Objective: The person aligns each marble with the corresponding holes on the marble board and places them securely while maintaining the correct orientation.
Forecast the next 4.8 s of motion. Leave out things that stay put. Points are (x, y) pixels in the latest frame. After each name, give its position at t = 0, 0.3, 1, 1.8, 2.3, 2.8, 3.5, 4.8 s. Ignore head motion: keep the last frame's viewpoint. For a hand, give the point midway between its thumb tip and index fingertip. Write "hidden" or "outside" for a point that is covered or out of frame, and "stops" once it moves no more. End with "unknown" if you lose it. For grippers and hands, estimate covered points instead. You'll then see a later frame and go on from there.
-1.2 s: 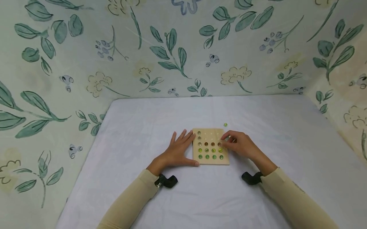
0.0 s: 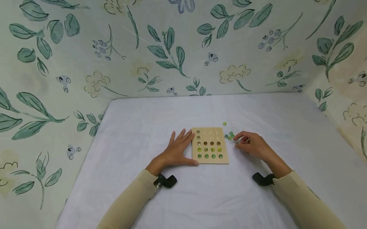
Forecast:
green glass marble: (237, 144) (237, 144) (237, 144) (238, 145) (236, 142) (228, 136) (216, 135) (206, 137)
right hand: (239, 143) (240, 144) (241, 145) (241, 146) (239, 143) (231, 138) (220, 135) (209, 137)

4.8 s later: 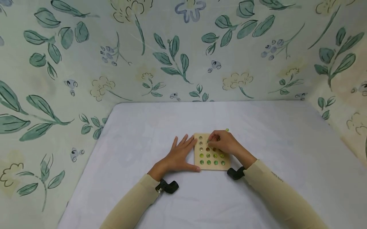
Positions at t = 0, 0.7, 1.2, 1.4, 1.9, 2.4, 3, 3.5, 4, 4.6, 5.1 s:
right hand: (212, 143) (211, 143) (212, 143) (212, 142) (219, 139) (227, 138) (233, 139) (237, 140) (239, 142) stops

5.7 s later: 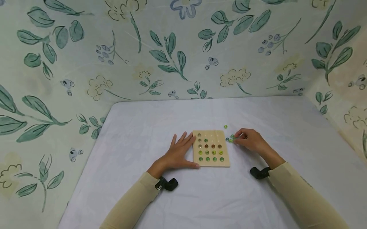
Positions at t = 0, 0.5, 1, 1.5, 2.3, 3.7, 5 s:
green glass marble: (235, 139) (232, 136) (226, 135) (220, 135) (214, 137) (212, 140) (212, 140)
right hand: (238, 140) (235, 137) (229, 136) (223, 135) (217, 138) (216, 141) (226, 133)

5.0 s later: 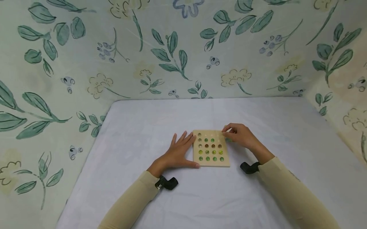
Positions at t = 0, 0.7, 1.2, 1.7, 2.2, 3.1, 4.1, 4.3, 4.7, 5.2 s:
green glass marble: hidden hidden (232, 136) (232, 136) (233, 136) (232, 137) (227, 135) (225, 136) (222, 137) (219, 139)
right hand: (226, 133) (233, 133) (236, 135) (237, 136) (237, 137) (237, 138) (231, 137) (229, 137) (226, 139) (223, 140)

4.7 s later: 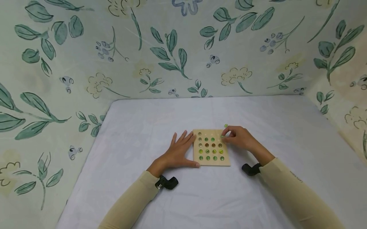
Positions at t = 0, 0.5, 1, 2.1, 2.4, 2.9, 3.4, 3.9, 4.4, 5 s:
right hand: (226, 138) (223, 140) (226, 136) (234, 137) stops

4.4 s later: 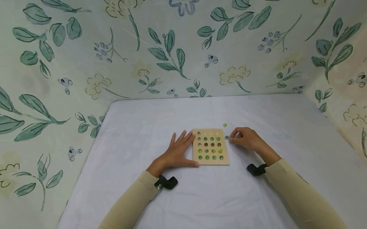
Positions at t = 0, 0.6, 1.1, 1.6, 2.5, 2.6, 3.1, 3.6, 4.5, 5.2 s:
light green glass marble: (231, 139) (231, 137) (226, 134) (220, 132) (209, 131) (209, 132) (206, 132) stops
right hand: (234, 140) (234, 138) (229, 135) (222, 133) (212, 132) (211, 132) stops

